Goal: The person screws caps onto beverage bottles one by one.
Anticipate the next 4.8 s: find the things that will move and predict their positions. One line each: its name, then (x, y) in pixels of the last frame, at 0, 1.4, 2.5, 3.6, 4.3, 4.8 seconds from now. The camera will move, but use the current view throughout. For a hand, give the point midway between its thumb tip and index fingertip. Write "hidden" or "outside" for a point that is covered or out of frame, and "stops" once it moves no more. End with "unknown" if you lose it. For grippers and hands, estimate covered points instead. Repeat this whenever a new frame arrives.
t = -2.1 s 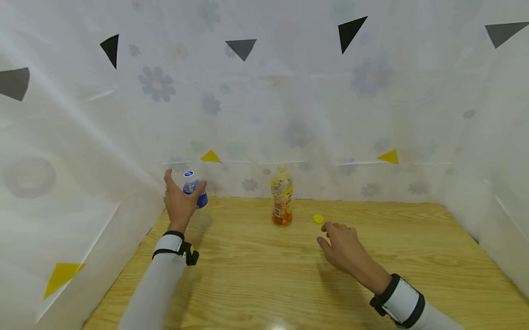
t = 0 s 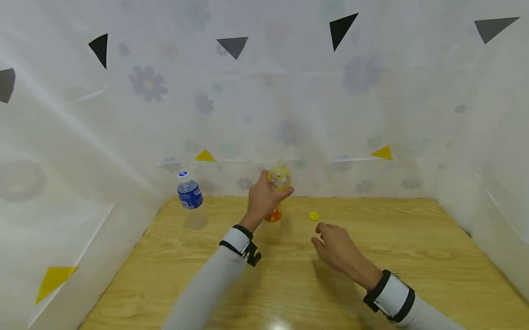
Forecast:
yellow-labeled bottle of amber drink: (278, 191) (287, 225) stops
yellow bottle cap: (314, 215) (314, 215) hidden (317, 194) (319, 214) (318, 215)
left hand: (286, 182) (296, 218) (299, 221) stops
right hand: (317, 237) (313, 201) (315, 215) (318, 193) (316, 212) (315, 216)

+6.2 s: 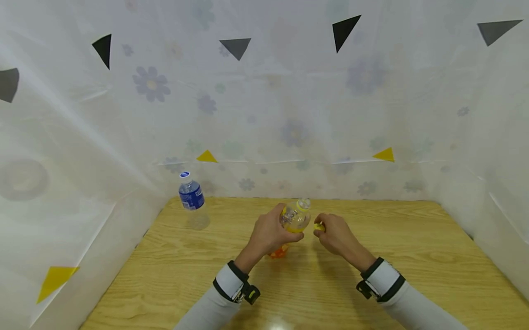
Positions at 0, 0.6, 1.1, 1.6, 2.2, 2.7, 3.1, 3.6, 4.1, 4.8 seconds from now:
yellow bottle cap: (319, 226) (319, 200) (308, 198) (306, 203) stops
right hand: (317, 228) (319, 202) (306, 199) (305, 204) (305, 206) (305, 206) (302, 202) (308, 203) (307, 204) (305, 208)

